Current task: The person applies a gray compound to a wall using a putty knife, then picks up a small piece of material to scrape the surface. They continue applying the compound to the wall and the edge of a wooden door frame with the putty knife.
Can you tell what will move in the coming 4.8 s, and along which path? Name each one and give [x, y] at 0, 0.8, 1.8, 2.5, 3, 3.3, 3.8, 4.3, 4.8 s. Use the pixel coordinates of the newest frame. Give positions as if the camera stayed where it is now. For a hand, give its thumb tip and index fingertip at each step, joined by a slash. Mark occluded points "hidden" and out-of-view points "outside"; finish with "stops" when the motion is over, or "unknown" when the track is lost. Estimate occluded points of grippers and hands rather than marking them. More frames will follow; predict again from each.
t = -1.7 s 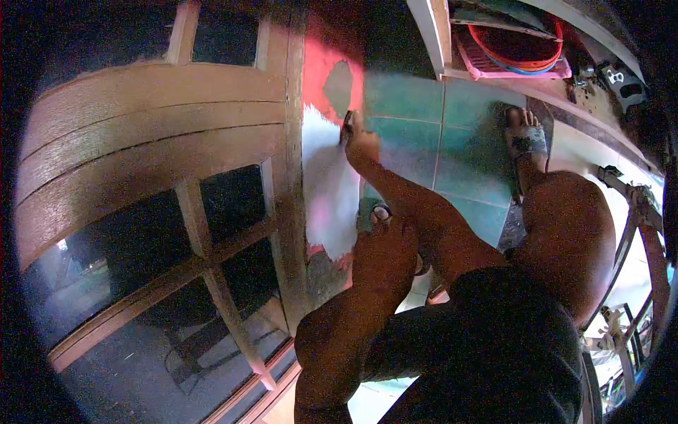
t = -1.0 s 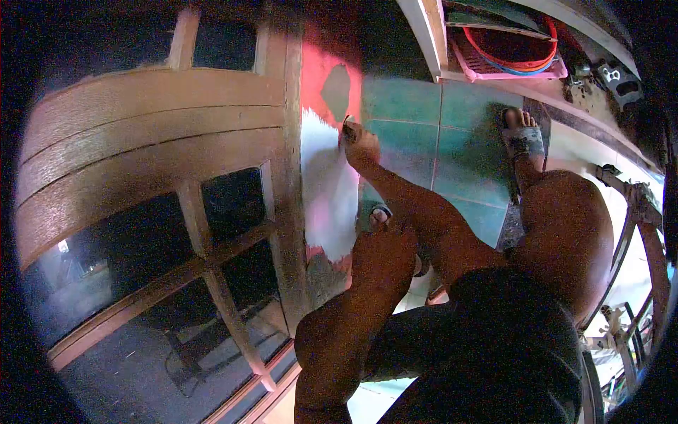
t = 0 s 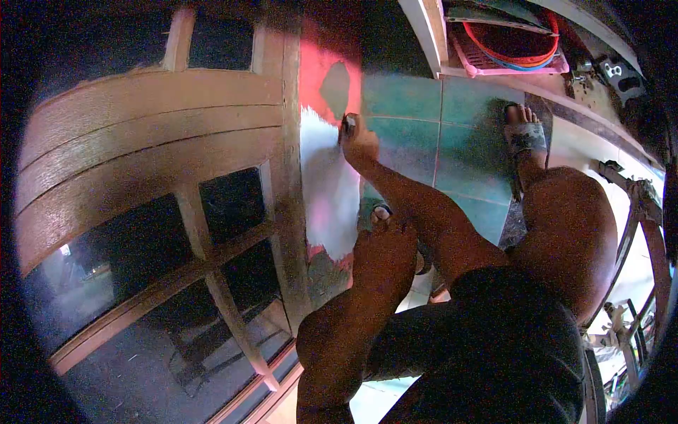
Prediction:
putty knife: [347, 126] [375, 120] [364, 125] [349, 116] [346, 112] [343, 122] [340, 122] [368, 123] [355, 125]
right hand: [344, 125]/[350, 118] [375, 121]/[385, 118] [359, 125]/[371, 116] [346, 117]/[351, 113] [349, 119]/[351, 113] [354, 125]/[349, 117] [352, 129]/[349, 122] [377, 125]/[376, 119] [356, 127]/[356, 123]

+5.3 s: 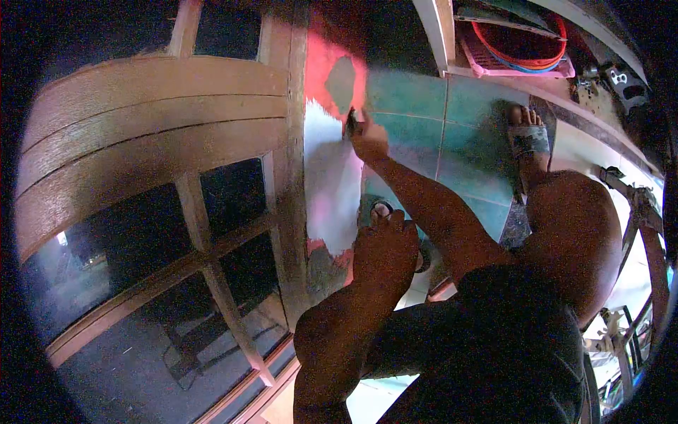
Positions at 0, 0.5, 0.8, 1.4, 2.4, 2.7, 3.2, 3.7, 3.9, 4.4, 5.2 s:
putty knife: [354, 122] [348, 119] [356, 117] [365, 117] [371, 119] [353, 118] [355, 117] [393, 110] [380, 117] [353, 121] [354, 113]
right hand: [353, 122]/[362, 105] [350, 125]/[355, 108] [358, 119]/[375, 101] [367, 116]/[381, 103] [373, 117]/[384, 99] [349, 121]/[358, 104] [356, 121]/[364, 111] [398, 108]/[407, 102] [378, 116]/[384, 114] [350, 124]/[358, 112] [349, 117]/[362, 102]

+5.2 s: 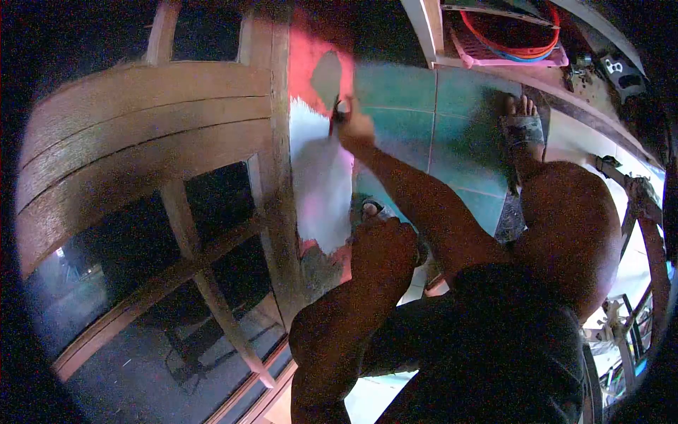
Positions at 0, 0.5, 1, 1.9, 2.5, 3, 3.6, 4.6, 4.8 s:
putty knife: [341, 109] [374, 103] [368, 105] [343, 118] [354, 117] [349, 117] [356, 111] [359, 110] [363, 95]
left hand: [404, 249]/[400, 242] [406, 246]/[402, 242] [427, 255]/[422, 251] [421, 248]/[413, 229] [425, 242]/[425, 233] [416, 245]/[417, 239] [412, 232]/[411, 223] [419, 251]/[414, 245] [416, 254]/[411, 250]
right hand: [336, 113]/[349, 97] [382, 103]/[392, 95] [370, 109]/[375, 104] [348, 123]/[347, 118] [350, 117]/[354, 116] [351, 116]/[355, 114] [353, 112]/[364, 105] [365, 105]/[373, 108] [357, 96]/[362, 97]

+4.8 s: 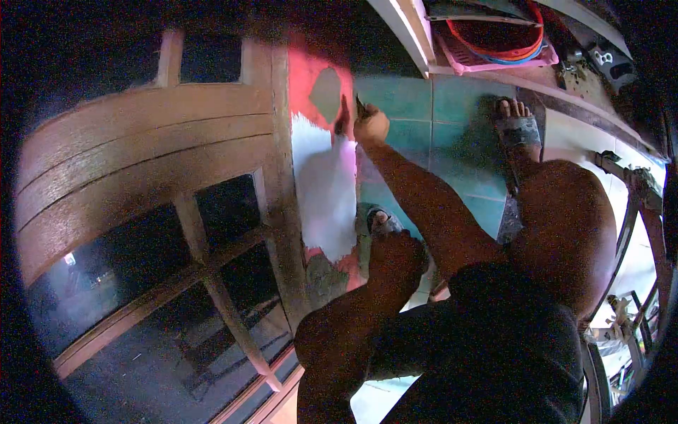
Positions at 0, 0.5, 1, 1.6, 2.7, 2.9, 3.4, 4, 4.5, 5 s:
putty knife: [361, 108] [344, 105] [336, 118] [327, 124] [324, 103] [332, 112] [316, 112] [316, 112] [339, 105] [340, 86]
right hand: [355, 109]/[361, 110] [351, 108]/[349, 102] [346, 129]/[345, 116] [337, 128]/[332, 123] [333, 115]/[329, 105] [342, 119]/[338, 108] [331, 122]/[321, 111] [329, 124]/[322, 112] [339, 113]/[344, 109] [341, 95]/[342, 89]

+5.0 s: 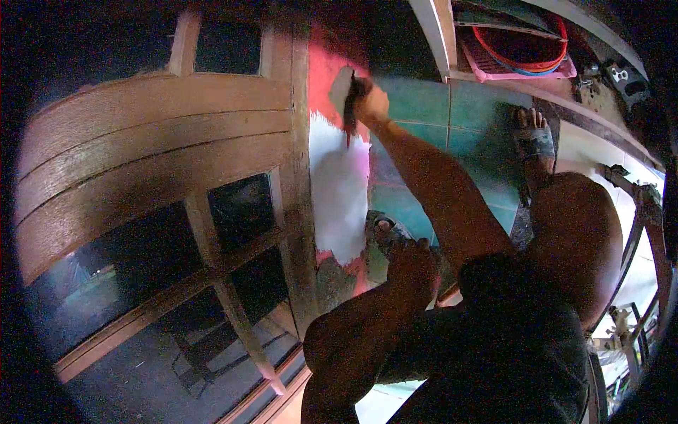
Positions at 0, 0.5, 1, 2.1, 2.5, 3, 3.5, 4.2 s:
putty knife: [358, 86] [373, 90] [347, 90] [332, 104] [330, 85] [338, 79] [367, 80] [350, 82]
right hand: [358, 95]/[360, 89] [373, 96]/[376, 90] [359, 102]/[354, 90] [347, 115]/[341, 107] [343, 103]/[339, 92] [347, 96]/[339, 86] [369, 89]/[365, 77] [357, 89]/[354, 82]

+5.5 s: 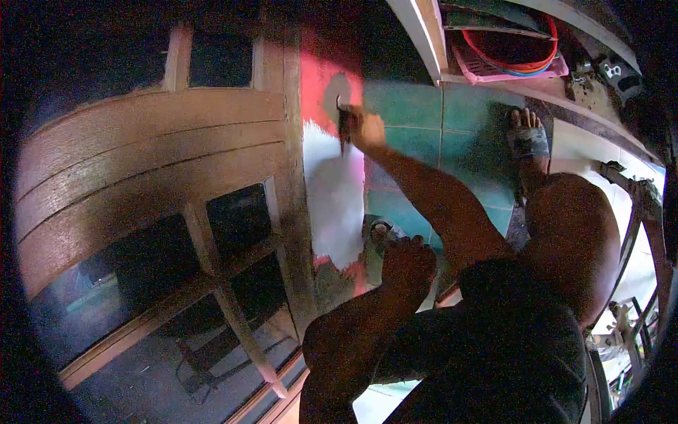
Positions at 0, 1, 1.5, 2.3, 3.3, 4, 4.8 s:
putty knife: [344, 106] [368, 109] [374, 103] [375, 83] [338, 119] [344, 132] [341, 124]
right hand: [352, 118]/[346, 111] [374, 119]/[372, 108] [377, 107]/[379, 101] [371, 86]/[374, 80] [345, 130]/[342, 123] [355, 134]/[350, 128] [345, 133]/[342, 124]

